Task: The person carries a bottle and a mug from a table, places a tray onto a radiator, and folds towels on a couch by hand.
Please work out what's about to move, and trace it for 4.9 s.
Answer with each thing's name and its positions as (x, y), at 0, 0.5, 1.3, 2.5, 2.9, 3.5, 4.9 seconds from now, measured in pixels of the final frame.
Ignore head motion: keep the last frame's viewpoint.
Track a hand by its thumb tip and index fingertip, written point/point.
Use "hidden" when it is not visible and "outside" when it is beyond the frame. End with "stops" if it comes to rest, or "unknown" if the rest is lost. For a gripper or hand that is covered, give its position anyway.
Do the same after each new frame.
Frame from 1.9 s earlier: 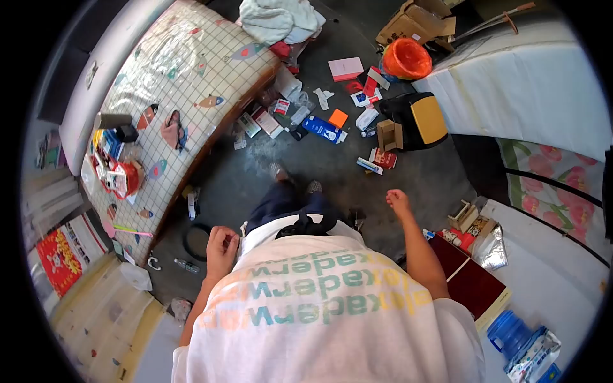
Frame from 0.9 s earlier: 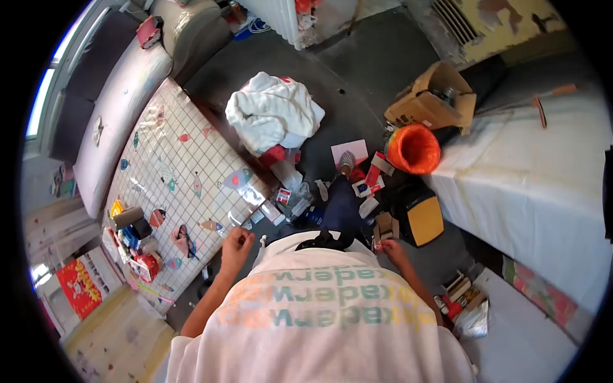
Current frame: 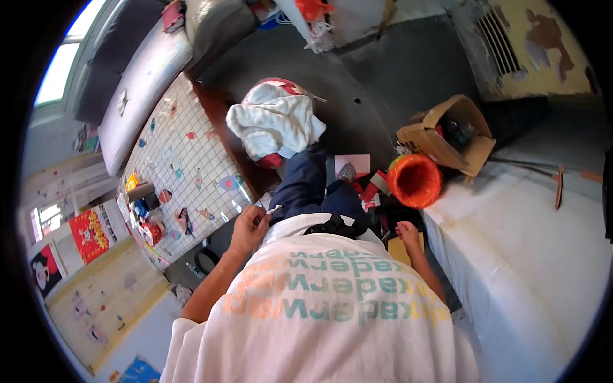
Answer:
white waffle-textured towel with grey stripe: (262, 127) (262, 127) (275, 128) (178, 63) (200, 47) (173, 62) (167, 25)
left hand: (268, 217)/(264, 219) (242, 155)/(236, 144) (243, 118)/(244, 120) (107, 121)/(103, 123) (101, 52)/(106, 50) (118, 54)/(123, 55) (123, 36)/(120, 38)
right hand: (399, 224)/(397, 223) (391, 181)/(390, 180) (317, 83)/(316, 83) (186, 3)/(180, 13) (147, 46)/(143, 52) (136, 37)/(129, 45) outside

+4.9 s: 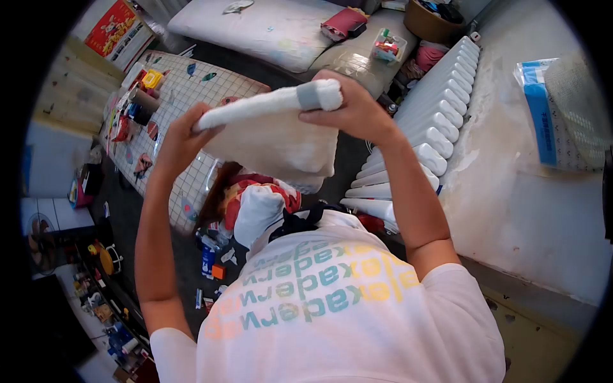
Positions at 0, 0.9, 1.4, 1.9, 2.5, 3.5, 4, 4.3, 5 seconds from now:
white waffle-textured towel with grey stripe: (278, 129) (259, 348) (277, 184) (280, 49) (350, 7) outside outside (366, 2) outside
clear plastic tray with jars and boxes: (388, 46) (388, 46) (388, 46) (388, 46) (388, 46) (388, 46) (388, 46) (388, 46) (400, 35)
left hand: (218, 123)/(214, 116) outside/(167, 378) (224, 178)/(245, 175) (240, 50)/(241, 53) outside outside outside outside outside
right hand: (305, 120)/(310, 101) (294, 297)/(254, 262) (248, 197)/(244, 185) (298, 41)/(283, 45) (361, 156)/(354, 166) (342, 119)/(336, 121) (361, 110)/(357, 111) (395, 61)/(393, 66) (403, 47)/(400, 47)

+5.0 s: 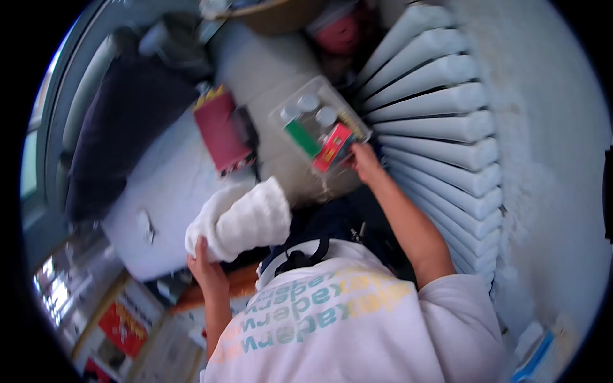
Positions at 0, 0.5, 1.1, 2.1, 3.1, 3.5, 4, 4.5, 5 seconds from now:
white waffle-textured towel with grey stripe: (240, 219) (229, 217) (236, 233) (254, 198) (283, 174) (283, 169) (286, 173) stops
clear plastic tray with jars and boxes: (320, 127) (462, 83) (472, 62) (362, 73) (352, 96) stops
left hand: (200, 237)/(202, 229) (186, 233)/(191, 218) (194, 242)/(198, 228) (211, 219)/(211, 211) (257, 196)/(255, 195) (259, 188)/(257, 188) (264, 193)/(263, 193) stops
right hand: (349, 146)/(343, 144) (502, 132)/(492, 125) (509, 89)/(499, 92) (397, 100)/(388, 100) (369, 113)/(367, 114) (361, 116)/(359, 118) (363, 117)/(367, 115) stops

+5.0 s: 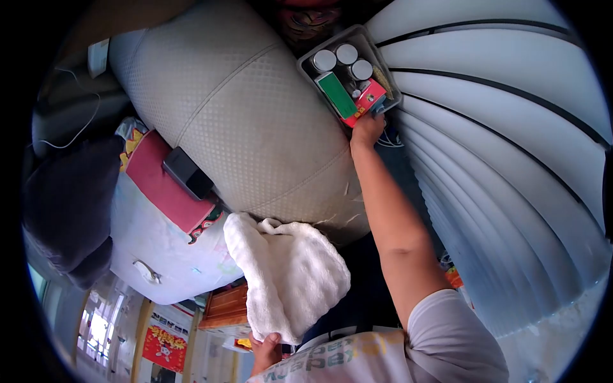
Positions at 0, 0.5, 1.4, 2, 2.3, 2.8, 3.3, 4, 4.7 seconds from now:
white waffle-textured towel with grey stripe: (285, 275) (286, 276) (281, 273) (281, 272) (282, 269) (285, 267) (286, 265) (286, 263) (288, 258)
clear plastic tray with jars and boxes: (349, 78) (350, 75) (354, 75) (344, 61) (342, 62) (339, 62) (340, 65) (353, 89) (341, 74)
left hand: (274, 335)/(268, 314) (273, 336)/(265, 314) (270, 331)/(263, 310) (269, 327)/(263, 305) (269, 326)/(263, 303) (270, 324)/(265, 303) (264, 322)/(255, 300) (266, 315)/(258, 293) (267, 307)/(261, 288)
right hand: (369, 107)/(372, 104) (367, 106)/(371, 103) (375, 101)/(385, 91) (369, 80)/(373, 74) (367, 83)/(368, 77) (365, 85)/(361, 79) (362, 87)/(360, 83) (374, 104)/(377, 103) (360, 88)/(363, 89)

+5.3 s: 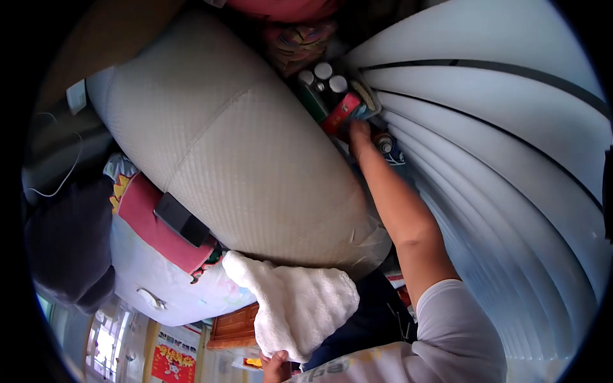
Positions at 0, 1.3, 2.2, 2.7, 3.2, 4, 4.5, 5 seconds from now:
white waffle-textured towel with grey stripe: (295, 304) outside hidden (311, 239) (315, 237) (290, 300) (320, 243) (312, 247)
clear plastic tray with jars and boxes: (334, 96) (321, 298) (321, 298) (321, 298) (321, 298) hidden hidden hidden
left hand: (278, 353)/(267, 331) outside unknown
right hand: (348, 123)/(346, 120) outside unknown

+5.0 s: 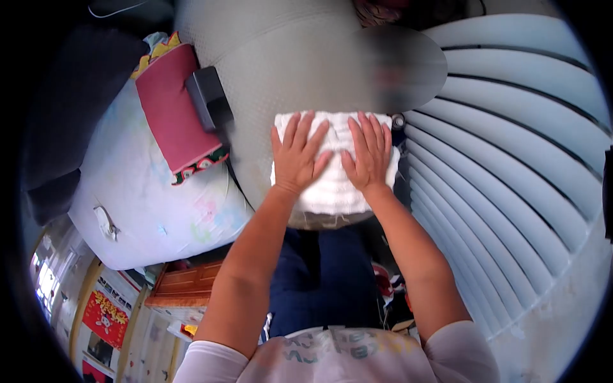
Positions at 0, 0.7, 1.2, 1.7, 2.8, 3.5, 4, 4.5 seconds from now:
white waffle-textured towel with grey stripe: (334, 163) (330, 159) (308, 155) stops
fluffy bluish-white towel: hidden hidden (383, 342) (390, 337) outside outside outside outside
left hand: (330, 152)/(326, 123) (313, 126)/(298, 109) (303, 208)/(325, 192) (339, 296)/(358, 291) outside unknown
right hand: (344, 151)/(353, 121) (388, 258)/(401, 245) (313, 335)/(319, 331) (366, 322)/(374, 330) outside unknown

